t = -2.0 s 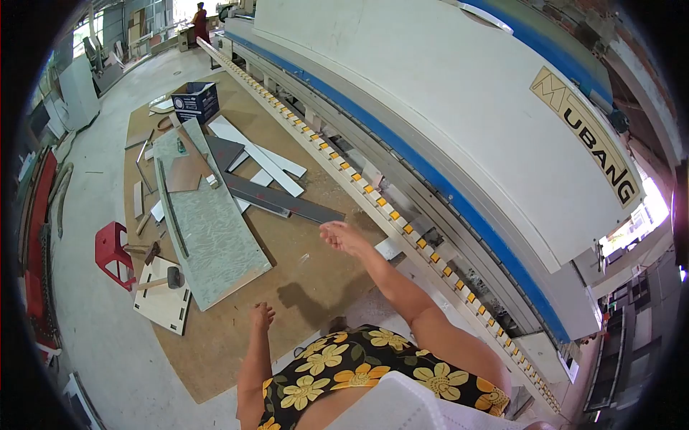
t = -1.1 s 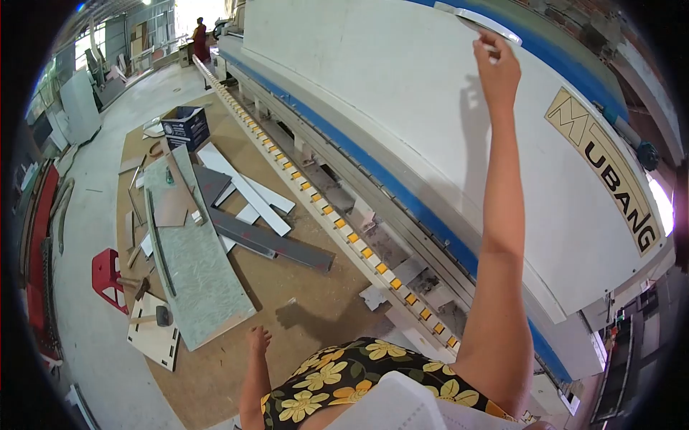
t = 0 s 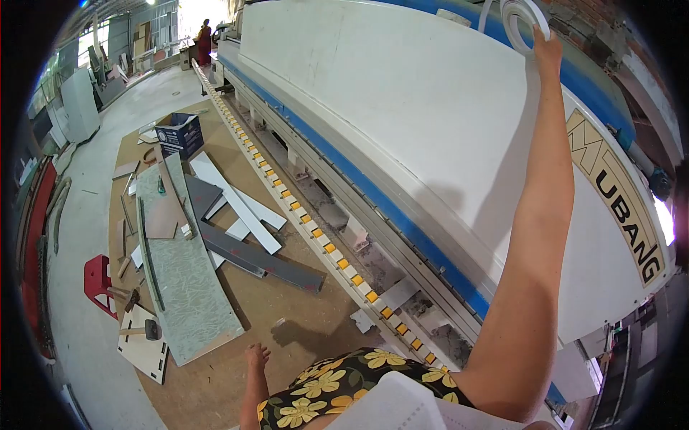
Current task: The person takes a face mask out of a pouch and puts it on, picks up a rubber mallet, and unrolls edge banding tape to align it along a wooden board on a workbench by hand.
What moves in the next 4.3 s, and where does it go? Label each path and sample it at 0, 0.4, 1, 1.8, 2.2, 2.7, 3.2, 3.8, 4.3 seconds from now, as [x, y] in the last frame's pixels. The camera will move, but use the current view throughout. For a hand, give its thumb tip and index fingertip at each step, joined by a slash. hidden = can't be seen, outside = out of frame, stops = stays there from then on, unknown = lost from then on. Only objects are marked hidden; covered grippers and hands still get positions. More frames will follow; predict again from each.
roll of white edge banding tape: [523, 24] [504, 20] [477, 22] [533, 0] [302, 143] [198, 350] [196, 374] [196, 377] [192, 369]
left hand: [258, 343]/[259, 343] [257, 345]/[257, 346] [259, 351]/[259, 352] [255, 349]/[255, 349] [165, 312]/[111, 282] [181, 334]/[184, 328] [150, 345]/[171, 343] [176, 371]/[171, 352] [178, 367]/[172, 351]
right hand: [532, 23]/[540, 26] [509, 24]/[520, 19] [493, 41]/[503, 32] outside [361, 107]/[355, 104] [199, 341]/[200, 322] [191, 358]/[185, 329] [193, 368]/[179, 326] [203, 362]/[197, 305]

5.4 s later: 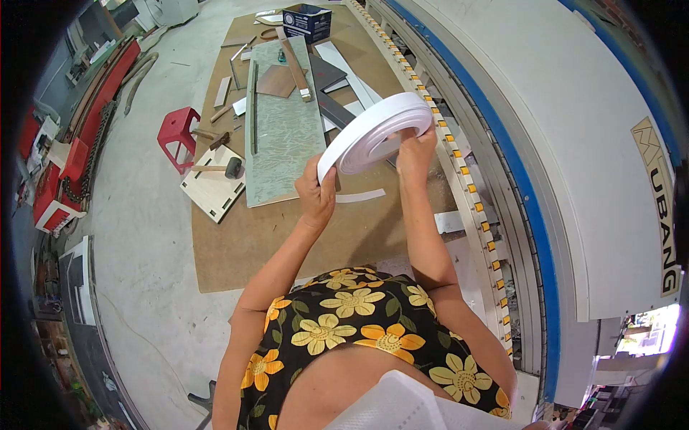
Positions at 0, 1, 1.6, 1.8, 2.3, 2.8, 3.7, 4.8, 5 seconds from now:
roll of white edge banding tape: [376, 134] [364, 160] [375, 161] [374, 159] [368, 163] [360, 159] [366, 149] [619, 270] [629, 279]
left hand: [332, 164]/[329, 156] [345, 149]/[349, 151] [352, 158]/[361, 155] [345, 167]/[351, 160] [361, 177]/[349, 162] [363, 156]/[355, 144] [351, 158]/[337, 138] [617, 254]/[624, 230] [630, 264]/[637, 243]
right hand: [401, 122]/[410, 107] [377, 146]/[385, 116] [388, 148]/[400, 128] [385, 152]/[391, 140] [367, 160]/[378, 145] [364, 151]/[384, 113] [376, 150]/[375, 147] [617, 288]/[622, 286] [619, 301]/[626, 295]

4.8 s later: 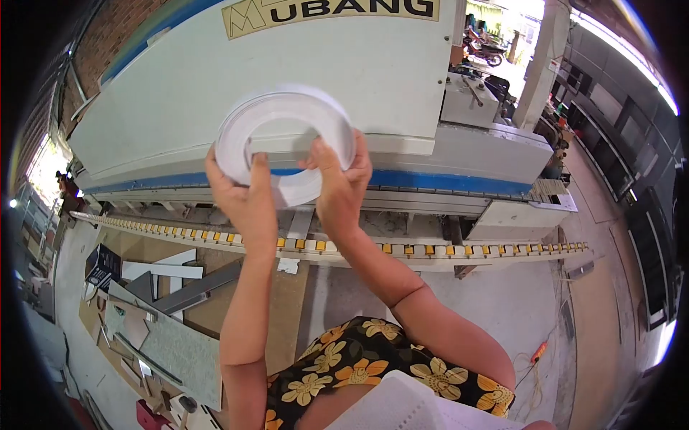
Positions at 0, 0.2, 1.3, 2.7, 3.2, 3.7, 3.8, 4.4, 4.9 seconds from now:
roll of white edge banding tape: [284, 145] [305, 122] [360, 58] outside hidden hidden hidden outside hidden
left hand: [255, 154]/[229, 138] [276, 126]/[251, 110] [369, 72]/[358, 65] [212, 160]/[211, 150] unknown
right hand: [313, 147]/[321, 132] [343, 139]/[343, 121] [387, 107]/[386, 92] outside unknown

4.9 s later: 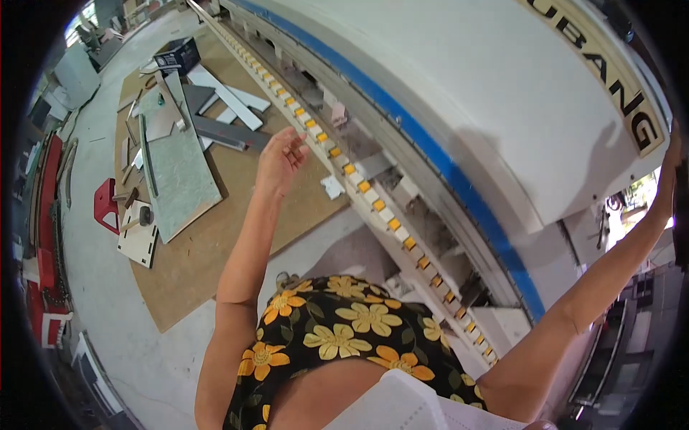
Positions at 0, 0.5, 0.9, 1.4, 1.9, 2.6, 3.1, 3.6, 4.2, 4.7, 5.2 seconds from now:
left hand: [286, 135]/[293, 129] [264, 201]/[267, 196] [232, 240]/[236, 238] [227, 266]/[231, 267] [221, 271]/[224, 272] [156, 234]/[153, 237] [170, 229]/[167, 236] [176, 222]/[177, 230] [182, 222]/[181, 231] [148, 217]/[138, 219] [157, 221]/[149, 218]

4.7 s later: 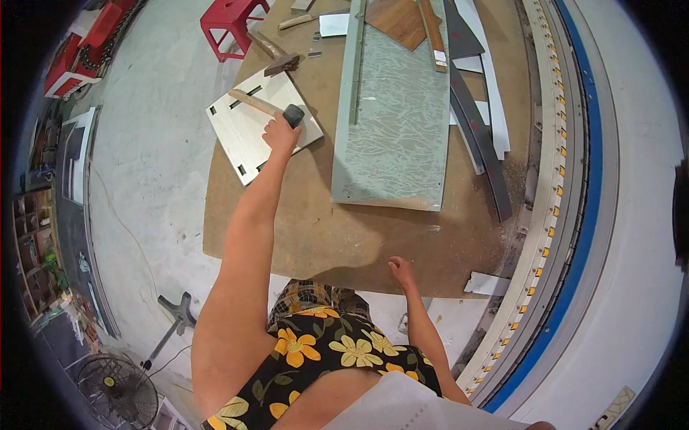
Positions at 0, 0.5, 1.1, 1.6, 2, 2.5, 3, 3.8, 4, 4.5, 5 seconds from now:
rubber mallet with wooden handle: [276, 112] [298, 152] [374, 251] [384, 309] [422, 345] [434, 371] [406, 397] [388, 429] outside outside [434, 429]
left hand: [296, 129]/[279, 116] [318, 174]/[307, 153] [357, 245]/[371, 252] [371, 296]/[380, 312] [405, 327]/[402, 328] [408, 324]/[406, 322] [412, 340]/[408, 337] [421, 405]/[421, 401] [433, 405]/[434, 401] [444, 409]/[449, 406] [476, 385]/[481, 382]
right hand: [389, 263]/[391, 259] [388, 270]/[391, 264] [375, 265]/[384, 253] [390, 323]/[398, 319] [417, 362]/[422, 358] [422, 381]/[423, 383] [394, 404]/[393, 407] outside outside outside outside

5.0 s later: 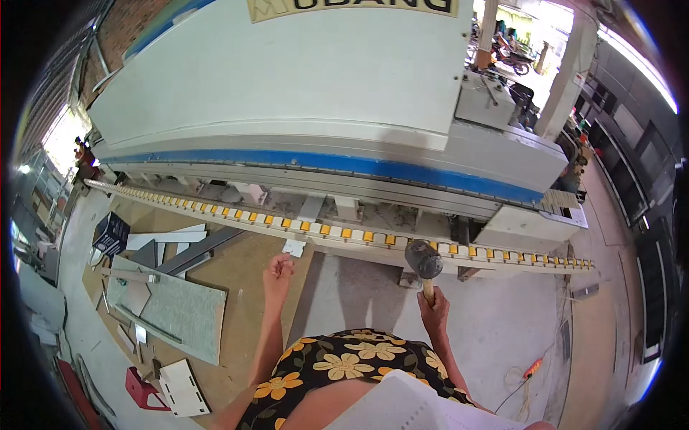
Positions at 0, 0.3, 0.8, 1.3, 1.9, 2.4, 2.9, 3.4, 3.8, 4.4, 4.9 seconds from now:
rubber mallet with wooden handle: [426, 276] [394, 269] [346, 296] [294, 332] [243, 413] outside outside outside outside [125, 414] [117, 395]
left hand: [289, 264]/[289, 257] [278, 281]/[276, 276] [286, 359]/[282, 356] [266, 370]/[261, 367] outside outside unknown
right hand: [421, 294]/[428, 298] [391, 289]/[398, 289] [358, 310]/[365, 305] [309, 342]/[318, 341] [258, 420]/[264, 418] outside outside outside outside [128, 420]/[133, 422] [120, 401]/[123, 403]

